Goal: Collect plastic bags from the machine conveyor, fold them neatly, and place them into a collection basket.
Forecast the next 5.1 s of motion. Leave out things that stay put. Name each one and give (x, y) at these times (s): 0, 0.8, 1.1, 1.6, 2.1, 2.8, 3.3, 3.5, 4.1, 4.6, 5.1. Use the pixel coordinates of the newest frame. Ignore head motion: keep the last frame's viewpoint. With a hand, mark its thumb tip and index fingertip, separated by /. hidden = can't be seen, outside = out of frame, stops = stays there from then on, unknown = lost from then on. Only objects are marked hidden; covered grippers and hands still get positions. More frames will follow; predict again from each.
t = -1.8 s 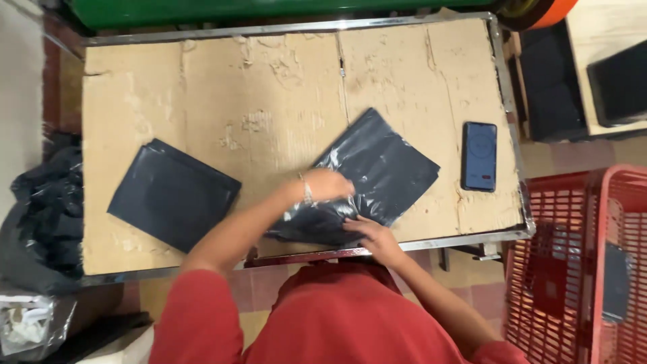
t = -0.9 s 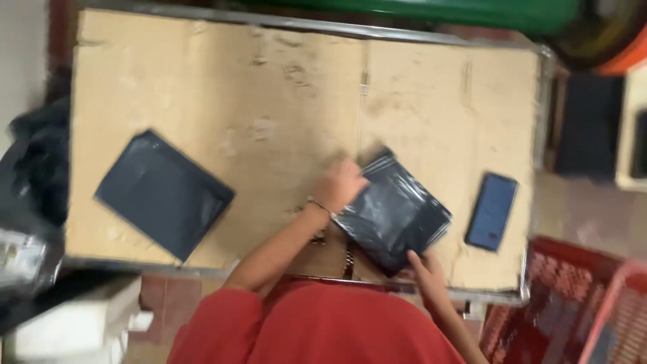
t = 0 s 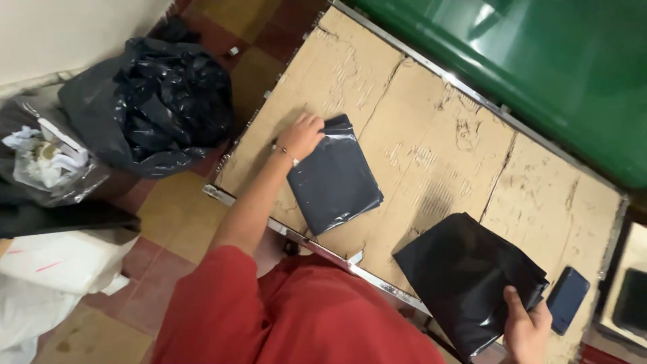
black plastic bag: (470, 281) (341, 167) (337, 165) (342, 163) (428, 226) outside outside hidden hidden hidden hidden
black plastic bag: (334, 177) (338, 174) (333, 170) (339, 166) (427, 230) outside hidden hidden hidden hidden hidden
black plastic bag: hidden hidden hidden hidden hidden hidden hidden outside (468, 10) (405, 114) (371, 109)
black plastic bag: hidden hidden hidden hidden hidden hidden hidden outside (605, 113) (550, 163) (550, 163)
left hand: (325, 135)/(319, 130) (305, 135)/(301, 127) (334, 145)/(325, 118) (331, 139)/(319, 111) (443, 227)/(451, 221) (470, 235)/(471, 230) (429, 140)/(423, 136) (430, 82)/(429, 88) (417, 86)/(395, 86) (332, 224)/(323, 224) (366, 103)/(373, 96)
right hand: (511, 289)/(513, 286) (371, 187)/(381, 180) (346, 202)/(363, 183) (300, 229)/(302, 195) (420, 235)/(434, 213) outside outside (576, 212)/(558, 196) (547, 211)/(536, 207) (391, 208)/(389, 204) (380, 222)/(401, 203)

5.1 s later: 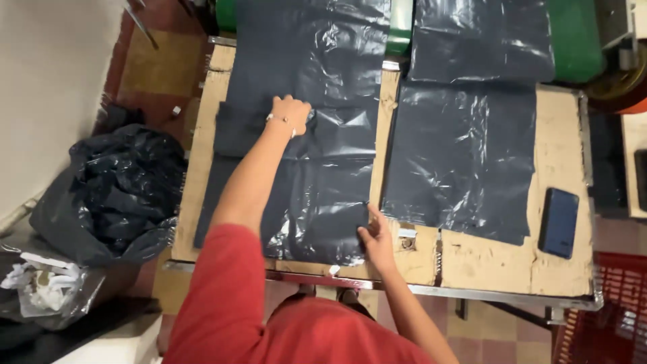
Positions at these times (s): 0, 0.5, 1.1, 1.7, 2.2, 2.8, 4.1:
black plastic bag: (301, 131) (294, 151) (295, 161) (296, 150) (285, 283) (313, 159) (309, 186)
left hand: (300, 122)/(305, 113) (304, 246)/(304, 237) (308, 246)/(307, 240) (257, 240)/(257, 226) outside (238, 114)/(235, 118) (225, 127)/(221, 117)
right hand: (360, 228)/(372, 202) (375, 217)/(368, 216) (360, 215)/(361, 218) (351, 208)/(351, 188) (453, 337)/(441, 317) (373, 108)/(382, 106) (372, 198)/(370, 194)

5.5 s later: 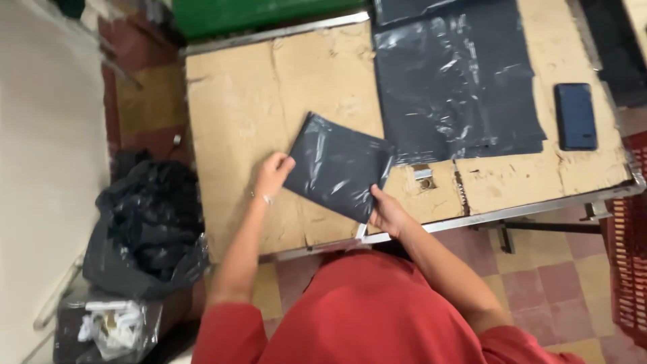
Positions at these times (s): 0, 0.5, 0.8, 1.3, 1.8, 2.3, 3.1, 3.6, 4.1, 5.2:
black plastic bag: (337, 167) (292, 161) stops
black plastic bag: (455, 71) (455, 71) (448, 38) (462, 21) (472, 22) (462, 50) (467, 103) (428, 98) (431, 86) (442, 118)
left hand: (290, 158)/(286, 156) (266, 153)/(251, 148) (448, 162)/(444, 130) (484, 186)/(478, 174) (384, 97)/(401, 79) (408, 144)/(405, 151) (375, 63)/(380, 61) (358, 75)/(348, 74) (452, 91)/(444, 72) (351, 88)/(335, 96)
right hand: (369, 185)/(360, 189) (460, 140)/(461, 136) (509, 69)/(530, 62) (501, 87)/(507, 81) (562, 80)/(560, 85) (537, 125)/(559, 96) (584, 42)/(577, 29) (476, 10)/(489, 12) (466, 26)/(503, 7) (538, 93)/(532, 94)

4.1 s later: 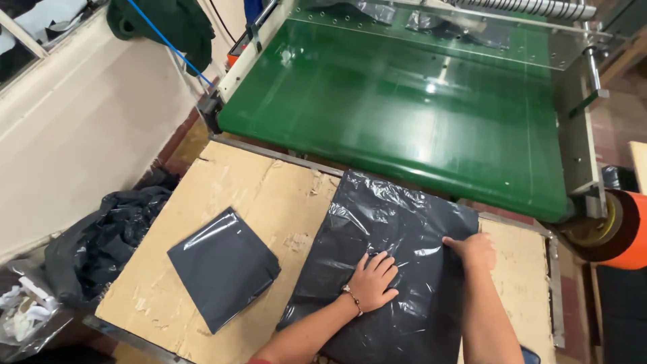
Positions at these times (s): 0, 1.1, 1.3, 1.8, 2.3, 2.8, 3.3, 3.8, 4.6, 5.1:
black plastic bag: (223, 268) (223, 268) (223, 268) (223, 268) (223, 268) (223, 268) (223, 268) (223, 268) (223, 268) (207, 302)
black plastic bag: (389, 273) (379, 311) (379, 322) (375, 325) (379, 331) (387, 358) (403, 362) outside (244, 261) (228, 294)
left hand: (397, 292)/(396, 270) (325, 233)/(314, 231) (330, 246)/(319, 240) (376, 303)/(378, 275) (311, 355)/(310, 339) (369, 350)/(370, 341) (366, 319)/(352, 312) outside/(337, 362) (213, 233)/(202, 224) (228, 269)/(224, 257)
right hand: (441, 239)/(483, 241) (454, 352)/(454, 348) outside (389, 314)/(396, 294) (359, 350)/(376, 317) outside outside outside (263, 286)/(271, 281) (244, 285)/(275, 245)

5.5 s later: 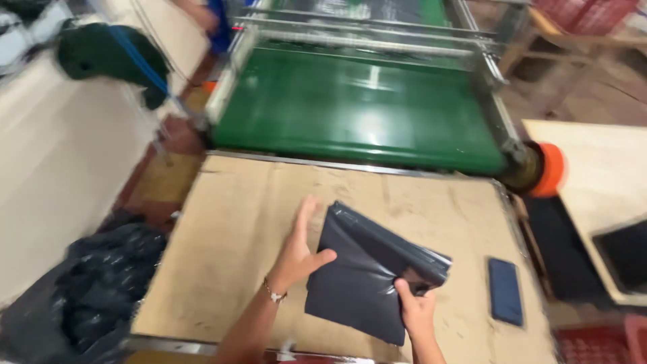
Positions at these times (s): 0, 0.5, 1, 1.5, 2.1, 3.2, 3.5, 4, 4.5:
black plastic bag: (372, 277) outside hidden hidden hidden hidden hidden hidden hidden
black plastic bag: (374, 273) outside outside hidden hidden hidden hidden hidden hidden
black plastic bag: hidden hidden hidden (273, 92) (256, 158) (253, 219) (252, 220) (255, 222) (254, 231)
left hand: (339, 252)/(314, 203) (435, 318)/(436, 321) (335, 240)/(337, 243) (260, 154)/(274, 161) (233, 223)/(239, 221) (191, 290)/(179, 297) (203, 282)/(187, 277) (283, 246)/(275, 225) (201, 198)/(235, 208)
right hand: (398, 280)/(401, 276) outside outside (398, 168)/(383, 178) (349, 282)/(350, 282) (317, 265)/(335, 255) (325, 268)/(337, 252) (292, 177)/(307, 155) (292, 203)/(296, 201)

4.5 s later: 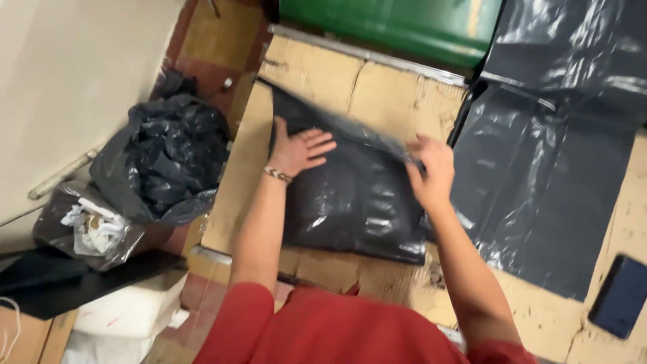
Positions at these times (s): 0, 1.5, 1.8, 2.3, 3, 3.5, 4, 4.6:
black plastic bag: (349, 187) (339, 235) (358, 220) (338, 212) (333, 204) stops
black plastic bag: (551, 126) (551, 126) (551, 126) (551, 126) (552, 151) (578, 304) (518, 240) (482, 193)
left hand: (281, 118)/(320, 134) (323, 214)/(324, 231) (316, 192)/(312, 184) (354, 187)/(344, 169) (461, 253)/(472, 223) outside (470, 156)/(500, 157) (436, 161)/(424, 161)
right hand: (404, 159)/(410, 158) (335, 284)/(336, 286) (383, 252)/(374, 249) (555, 245)/(585, 250) (632, 227)/outside outside outside (575, 153)/(612, 153)

